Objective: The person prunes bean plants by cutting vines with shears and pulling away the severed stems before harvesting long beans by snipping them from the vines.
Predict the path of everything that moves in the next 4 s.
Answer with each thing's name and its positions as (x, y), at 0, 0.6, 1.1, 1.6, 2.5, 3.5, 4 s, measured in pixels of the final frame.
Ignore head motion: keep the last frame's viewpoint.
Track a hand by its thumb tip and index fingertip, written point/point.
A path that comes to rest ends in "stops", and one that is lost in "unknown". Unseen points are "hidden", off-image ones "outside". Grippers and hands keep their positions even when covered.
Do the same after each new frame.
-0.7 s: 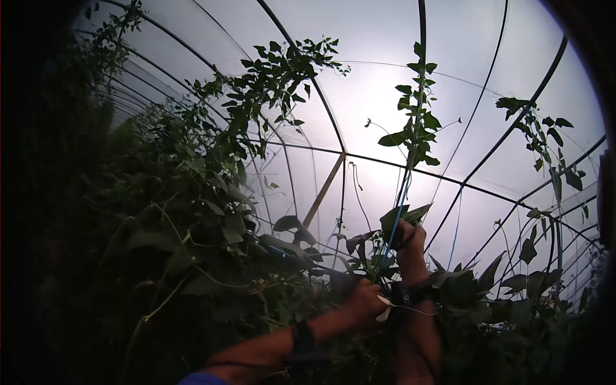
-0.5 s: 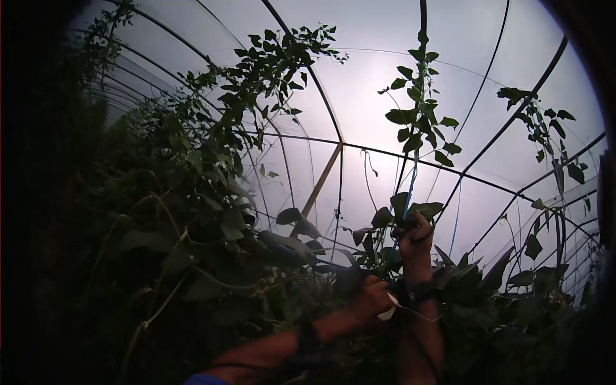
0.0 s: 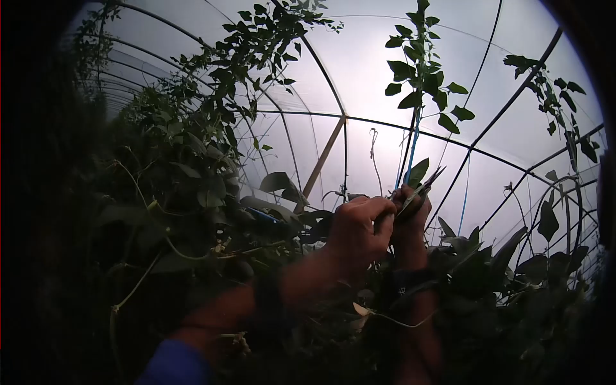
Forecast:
pruning shears: (421, 192) (432, 189) (433, 184) (441, 174) (418, 176) (437, 189) (446, 196)
leafy bean vine: (423, 90) (423, 90) (419, 76) (423, 61) (408, 67) (404, 78) (403, 175)
left hand: (390, 217)/(391, 210) (431, 129)/(397, 114) (419, 94)/(417, 94) (416, 75)/(413, 84) (402, 89)/(402, 100) (411, 73)/(410, 87) (421, 229)/(414, 202)
right hand: (406, 187)/(405, 190) (405, 183)/(405, 190) (411, 184)/(406, 187) (415, 176)/(410, 178) (399, 181)/(398, 186) (413, 72)/(417, 76) (434, 186)/(428, 195)

